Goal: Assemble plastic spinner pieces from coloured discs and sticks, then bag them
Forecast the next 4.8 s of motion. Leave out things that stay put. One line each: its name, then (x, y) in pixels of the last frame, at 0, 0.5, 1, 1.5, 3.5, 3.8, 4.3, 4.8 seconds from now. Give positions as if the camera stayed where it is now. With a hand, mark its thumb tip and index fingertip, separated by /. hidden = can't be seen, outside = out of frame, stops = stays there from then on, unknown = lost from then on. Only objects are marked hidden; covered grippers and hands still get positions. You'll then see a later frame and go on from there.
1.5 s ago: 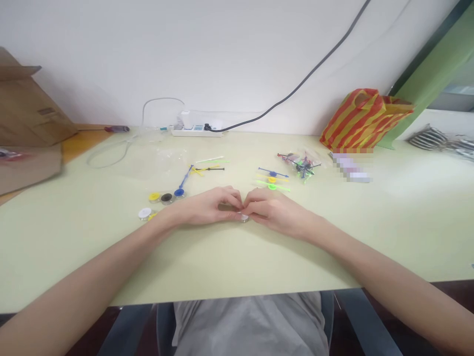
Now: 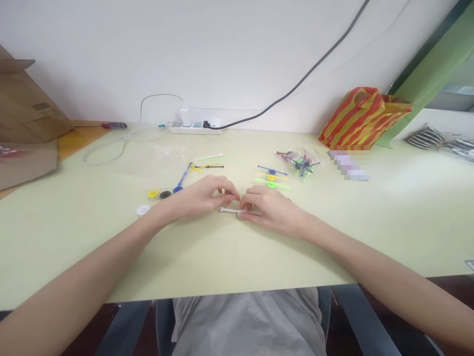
white plastic stick: (236, 212) (235, 213) (248, 184) (251, 209) (259, 212) (259, 212) (253, 208) (249, 208)
white plastic disc: (241, 215) (242, 215) hidden hidden (264, 220) hidden hidden hidden
clear plastic bag: (173, 158) (173, 158) (173, 158) (173, 158) hidden (169, 112) (233, 183) (225, 180)
left hand: (235, 199)/(240, 204) (229, 192)/(232, 199) stops
right hand: (241, 215)/(243, 214) (239, 211)/(245, 212) (260, 184)/(261, 193) (256, 216)/(261, 216) (265, 216)/(277, 220) (265, 219)/(275, 222) (263, 210)/(269, 214) (259, 200)/(264, 209)

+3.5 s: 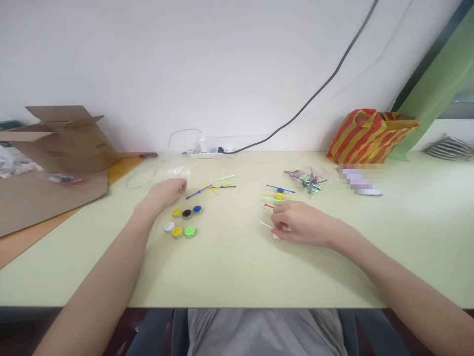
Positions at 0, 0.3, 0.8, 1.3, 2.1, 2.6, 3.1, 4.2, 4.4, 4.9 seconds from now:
white plastic stick: (270, 227) (270, 228) (264, 224) (260, 223) (254, 223) (254, 219) (254, 215) (250, 223) (245, 229) (240, 231)
white plastic disc: (275, 235) hidden hidden hidden (256, 217) hidden hidden (250, 220) (246, 226) (242, 227)
clear plastic bag: hidden (197, 148) (245, 201) (238, 199) (247, 228) (249, 225) (248, 229) (230, 245) (234, 243) (227, 248)
right hand: (276, 232)/(288, 236) (276, 235)/(285, 237) (273, 226)/(279, 229) (269, 217)/(274, 225) (265, 228)/(264, 232) (265, 222)/(260, 225) (268, 217)/(269, 222) (265, 213)/(266, 220) (263, 219)/(261, 224) (255, 222)/(265, 228)

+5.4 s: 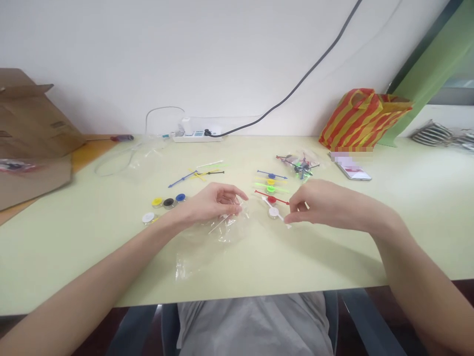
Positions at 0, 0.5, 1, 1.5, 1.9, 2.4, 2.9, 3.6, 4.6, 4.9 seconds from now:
white plastic stick: (220, 224) (225, 219) (230, 222) (218, 236) (211, 238) (206, 247) (216, 225) (215, 230) (210, 237) (205, 244)
white plastic disc: (224, 219) (222, 223) (219, 227) (217, 232) (215, 235) (215, 244) (222, 222) hidden (210, 235) (202, 241)
white arrow spinner: (273, 212) (273, 206) (259, 214) (233, 227) (227, 233) (229, 240) (232, 219) (223, 222) (224, 239) (219, 245)
clear plastic bag: (211, 242) (214, 243) (213, 247) (223, 250) (215, 245) (216, 249) (232, 221) (220, 234) (221, 242) (218, 246)
red arrow spinner: (272, 200) (272, 200) (272, 200) (272, 200) (272, 200) (272, 200) (272, 200) (271, 189) (229, 220) (224, 230)
left hand: (246, 210)/(248, 202) (247, 211)/(244, 209) (247, 203)/(239, 210) (247, 196)/(239, 202) (248, 193)/(240, 200) (247, 195)/(242, 197) (245, 211)/(245, 195) (241, 203)/(242, 205) (246, 203)/(234, 217) (247, 206)/(240, 215)
right hand: (282, 215)/(306, 223) (284, 210)/(299, 216) (268, 213)/(282, 218) (261, 210)/(264, 217) (248, 224)/(247, 228) (244, 226)/(256, 230) (268, 184)/(266, 192) (283, 187)/(287, 194) (247, 218)/(242, 223) (255, 202)/(254, 208)

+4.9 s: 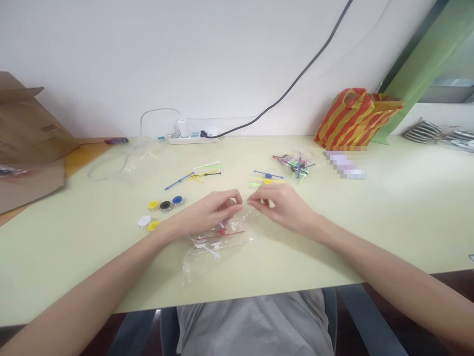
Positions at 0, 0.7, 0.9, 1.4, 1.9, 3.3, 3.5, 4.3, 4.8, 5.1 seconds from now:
white plastic stick: (203, 246) (207, 234) (207, 232) (206, 231) (201, 238) (194, 248) (200, 247) (201, 242) (203, 243) (209, 226)
white plastic disc: (200, 243) (204, 232) (205, 229) (203, 228) (200, 237) (194, 247) (198, 245) (202, 242) (204, 244) (210, 226)
white arrow spinner: (218, 246) (219, 235) (220, 233) (219, 234) (216, 242) (211, 252) (215, 247) (221, 245) (220, 249) (228, 230)
clear plastic bag: (216, 247) (222, 230) (222, 226) (219, 230) (216, 237) (211, 249) (213, 245) (221, 236) (222, 236) (225, 221)
red arrow spinner: (221, 231) (225, 225) (225, 222) (224, 222) (221, 231) (219, 238) (223, 233) (225, 230) (227, 236) (231, 217)
green arrow spinner: (264, 189) (260, 189) (268, 173) (245, 195) (237, 210) (223, 223) (219, 221) (215, 225) (218, 228) (220, 212)
left hand: (245, 207)/(237, 216) (239, 223)/(242, 202) (237, 209)/(240, 200) (237, 198)/(235, 208) (238, 195)/(236, 209) (242, 204)/(241, 197) (244, 201)/(241, 193) (234, 191)/(231, 188) (227, 216)/(215, 222) (231, 193)/(223, 201)
right hand: (252, 203)/(252, 209) (278, 185)/(282, 191) (283, 162)/(286, 168) (257, 186)/(264, 190) (253, 202)/(255, 204) (239, 217)/(240, 217) (238, 220)/(241, 219) (279, 179)/(281, 183) (279, 187)/(282, 191) (279, 175)/(282, 185)

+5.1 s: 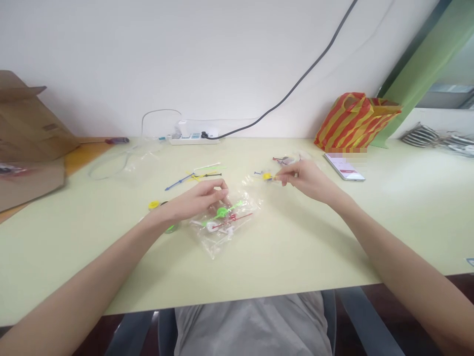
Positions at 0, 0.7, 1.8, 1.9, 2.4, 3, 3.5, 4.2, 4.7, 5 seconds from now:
white plastic stick: (210, 226) (217, 231) (222, 239) (225, 240) hidden hidden hidden hidden hidden hidden
white plastic disc: (211, 226) (218, 232) (224, 240) (228, 240) hidden hidden hidden hidden hidden hidden
white arrow spinner: (229, 230) (237, 236) (245, 239) (246, 241) (245, 255) (231, 252) (222, 247) (223, 241) (227, 244) (232, 240)
clear plastic bag: (225, 222) (232, 224) (234, 229) (237, 231) (237, 242) (229, 236) (227, 227) (222, 223) (223, 231) (230, 222)
red arrow spinner: (232, 218) (238, 221) (244, 225) (247, 228) (243, 238) (234, 235) (224, 232) (224, 226) (228, 230) (231, 226)
green arrow spinner: (221, 213) (229, 212) (231, 228) (234, 231) (231, 240) (221, 235) (213, 230) (214, 226) (217, 230) (221, 227)
yellow arrow spinner: (267, 177) (266, 177) (248, 195) (248, 195) (242, 213) (223, 226) (216, 221) stops
blue arrow spinner: hidden hidden hidden hidden hidden hidden (266, 178) (260, 184) (231, 215) (227, 214)
left hand: (232, 194)/(224, 202) (239, 194)/(230, 199) (244, 197)/(243, 203) (245, 199)/(247, 207) (247, 201)/(245, 218) (245, 197)/(247, 210) (240, 193)/(235, 207) (239, 191)/(232, 201) (244, 191)/(240, 204) (240, 185)/(237, 196)
right hand: (279, 176)/(283, 187) (279, 168)/(274, 178) (260, 189)/(259, 189) (260, 189)/(260, 189) (254, 205)/(255, 201) (251, 202)/(248, 207) (279, 185)/(277, 188) (277, 176)/(273, 183) (248, 206)/(241, 211) (255, 192)/(245, 193)

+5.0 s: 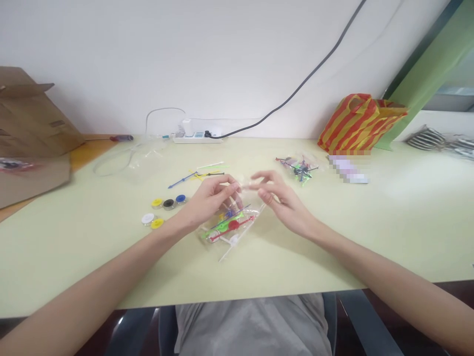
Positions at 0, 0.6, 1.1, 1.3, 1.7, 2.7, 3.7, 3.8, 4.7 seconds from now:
white arrow spinner: (234, 239) (245, 238) (254, 237) (253, 235) hidden hidden hidden hidden hidden
clear plastic bag: (232, 222) (251, 210) (252, 218) (251, 216) (254, 219) (272, 188) (320, 151) (319, 159) (307, 179)
red arrow spinner: (233, 225) (257, 212) (258, 218) (257, 216) (258, 215) (277, 188) hidden hidden (305, 185)
green arrow spinner: (223, 226) (249, 223) (250, 228) (249, 227) (250, 225) (266, 190) (315, 168) (322, 165) (313, 186)
yellow arrow spinner: (222, 218) (243, 217) (244, 223) (242, 221) (242, 220) hidden (328, 154) hidden hidden
blue arrow spinner: (230, 214) (247, 209) (248, 214) (246, 213) (247, 213) (270, 181) (327, 147) (324, 154) hidden
left hand: (244, 185)/(239, 196) (241, 181)/(234, 185) (245, 186)/(240, 193) (243, 184)/(237, 193) (236, 181)/(240, 181) (245, 187)/(240, 180) (242, 188)/(241, 179) (243, 190)/(241, 179) (236, 186)/(234, 174)
right hand: (258, 192)/(248, 192) (263, 180)/(260, 189) (269, 176)/(260, 187) (266, 178)/(258, 184) (267, 182)/(259, 183) (283, 160)/(283, 168) (332, 132)/(330, 137) (339, 127)/(339, 135) (322, 169)/(318, 170)

